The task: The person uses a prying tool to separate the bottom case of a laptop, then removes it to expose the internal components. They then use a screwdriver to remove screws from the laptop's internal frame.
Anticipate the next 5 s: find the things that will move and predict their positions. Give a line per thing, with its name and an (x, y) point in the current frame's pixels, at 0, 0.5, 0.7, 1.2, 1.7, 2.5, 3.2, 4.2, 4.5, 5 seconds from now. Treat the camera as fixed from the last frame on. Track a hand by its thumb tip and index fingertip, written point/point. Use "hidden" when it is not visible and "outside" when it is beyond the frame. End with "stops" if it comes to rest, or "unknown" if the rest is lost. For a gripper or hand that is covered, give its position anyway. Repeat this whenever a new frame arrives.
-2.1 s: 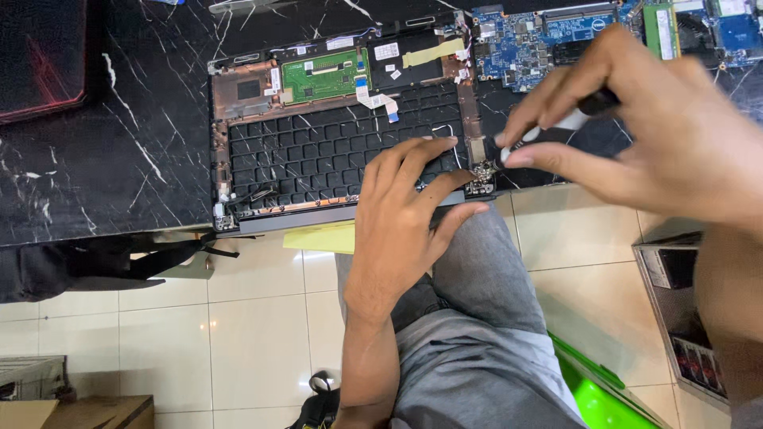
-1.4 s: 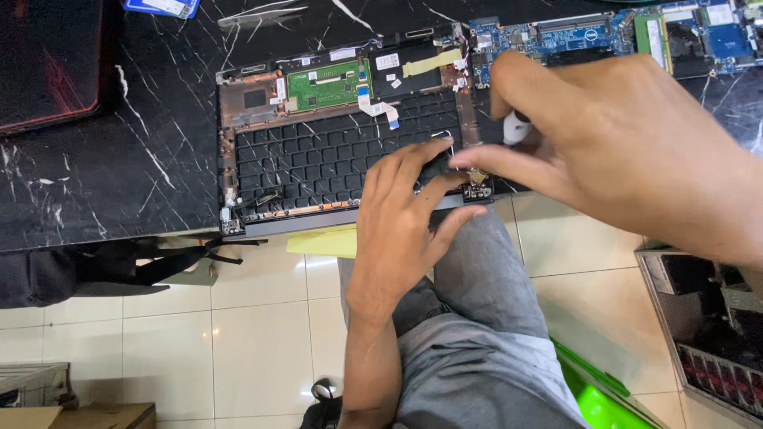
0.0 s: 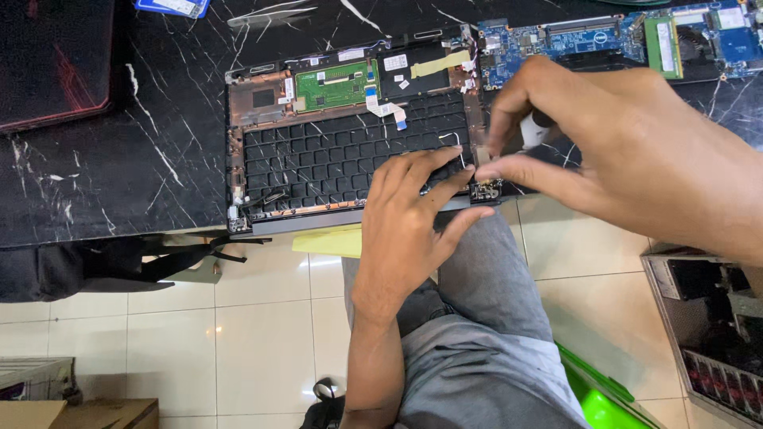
black and white precision screwdriver: (532, 133) (528, 131) (537, 132) (525, 140) (524, 145) (520, 132) (525, 134) (550, 161) stops
left hand: (491, 210)/(471, 170) (493, 212)/(470, 170) (492, 210)/(474, 169) (493, 210)/(472, 172) (492, 211)/(469, 174) (493, 211)/(472, 171) (493, 211)/(473, 172) (444, 181)/(455, 165) (450, 189)/(463, 184) (426, 181)/(428, 178)
right hand: (493, 183)/(503, 133) (505, 166)/(503, 132) (490, 181)/(519, 128) (511, 170)/(503, 153) (476, 179)/(529, 125) (496, 168)/(504, 129) (503, 170)/(502, 134) (566, 146)/(616, 143) (560, 164)/(621, 146) (567, 169)/(624, 146)

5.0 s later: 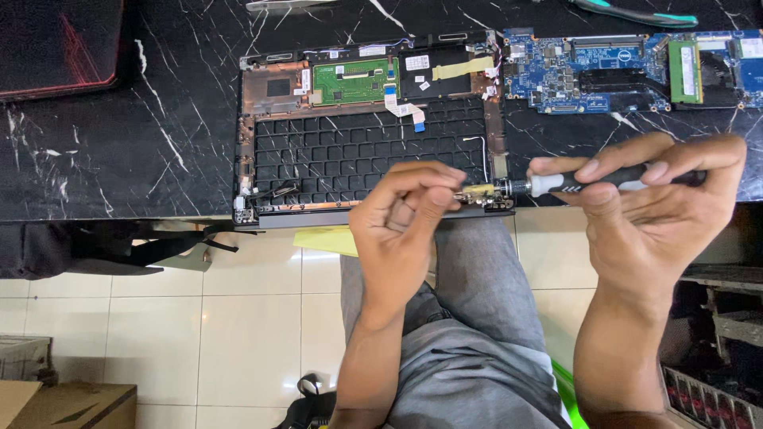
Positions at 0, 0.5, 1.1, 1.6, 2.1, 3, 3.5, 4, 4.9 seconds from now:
black and white precision screwdriver: (575, 182) (576, 185) (559, 185) (536, 193) (646, 133) (588, 151) (578, 163) (570, 167) (571, 146)
left hand: (446, 188)/(448, 185) (429, 187)/(431, 180) (432, 194)/(436, 188) (437, 202)/(439, 192) (505, 223)/(496, 189) (505, 217)/(499, 192) (506, 220)/(496, 193) (499, 222)/(492, 197) (472, 238)/(475, 215)
right hand: (594, 187)/(655, 169) (608, 192)/(665, 185) (576, 165)/(629, 182) (577, 189)/(609, 193) (615, 142)/(693, 65) (552, 178)/(589, 110) (533, 196)/(567, 187) (551, 204)/(529, 168) (543, 181)/(559, 130)

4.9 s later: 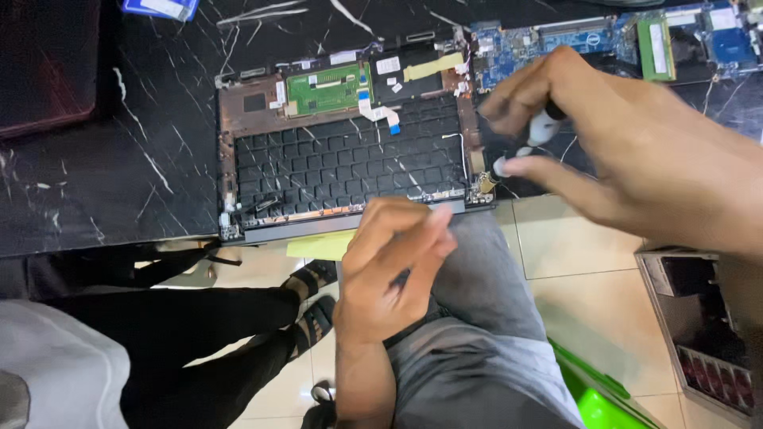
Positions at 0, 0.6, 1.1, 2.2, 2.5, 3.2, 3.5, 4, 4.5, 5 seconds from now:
black and white precision screwdriver: (536, 135) (530, 158) (530, 143) (590, 128) (559, 139) (539, 136) (535, 141) (533, 151) (541, 155) (540, 166)
left hand: (448, 234)/(442, 212) (473, 215)/(464, 193) (474, 215)/(465, 196) (475, 214)/(449, 156) (433, 190)/(436, 173) (434, 187)/(435, 177) (419, 191)/(427, 185) (423, 198)/(425, 183) (423, 199)/(431, 199) (423, 206)/(426, 210)
right hand: (513, 171)/(524, 119) (474, 196)/(542, 156) (516, 179)/(510, 143) (538, 150)/(601, 92) (527, 137)/(599, 111) (539, 122)/(594, 97) (533, 129)/(576, 105) (529, 142)/(579, 116) (521, 156)/(589, 127) (525, 170)/(585, 137)

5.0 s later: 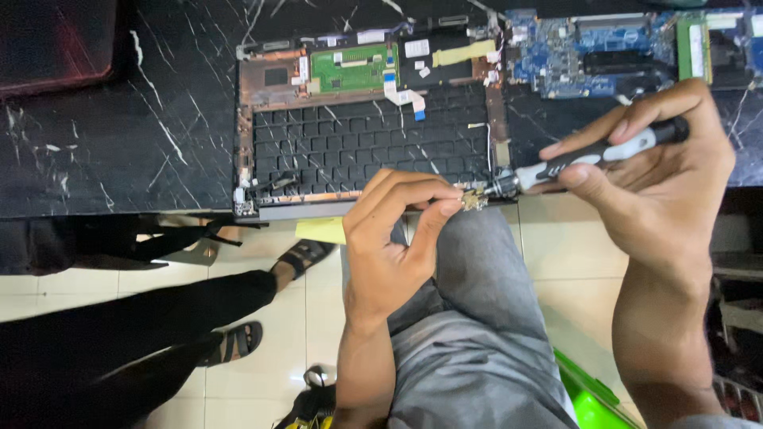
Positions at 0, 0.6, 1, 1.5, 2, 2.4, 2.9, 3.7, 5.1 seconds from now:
black and white precision screwdriver: (575, 161) (569, 156) (536, 169) (504, 179) (504, 178) (489, 164) (339, 131) (220, 146) (310, 136)
left hand: (452, 194)/(454, 199) (433, 193)/(438, 188) (387, 187)/(397, 179) (386, 183)/(384, 178) (370, 187)/(374, 181) (359, 182)/(361, 176) (239, 214)/(242, 204) (180, 229)/(177, 216) (223, 212)/(217, 212)
right hand: (559, 164)/(626, 134) (563, 154)/(625, 128) (546, 169)/(596, 158) (516, 177)/(565, 173) (522, 168)/(567, 175) (519, 159)/(548, 144) (347, 129)/(372, 94) (221, 138)/(238, 113) (323, 131)/(335, 91)

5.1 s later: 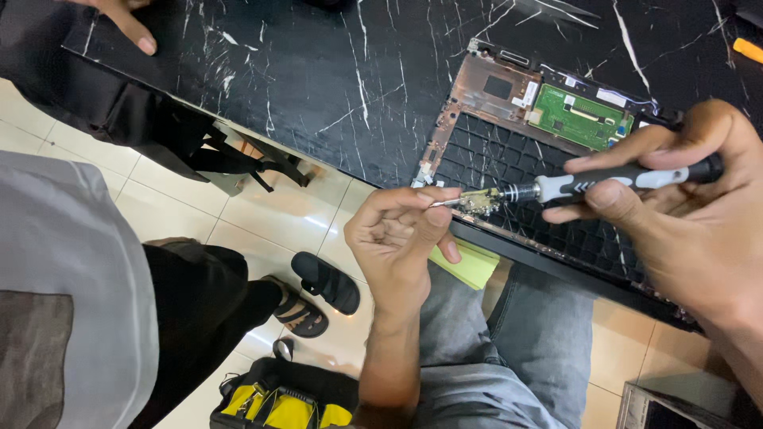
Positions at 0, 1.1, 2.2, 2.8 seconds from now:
black and white precision screwdriver: (578, 185) (578, 182) (588, 135) (492, 141)
left hand: (441, 212)/(429, 207) (442, 213)/(444, 203) (365, 191)/(352, 151) (433, 229)/(431, 176)
right hand: (598, 187)/(664, 164) (598, 184)/(656, 166) (607, 121)/(659, 70) (463, 172)/(497, 83)

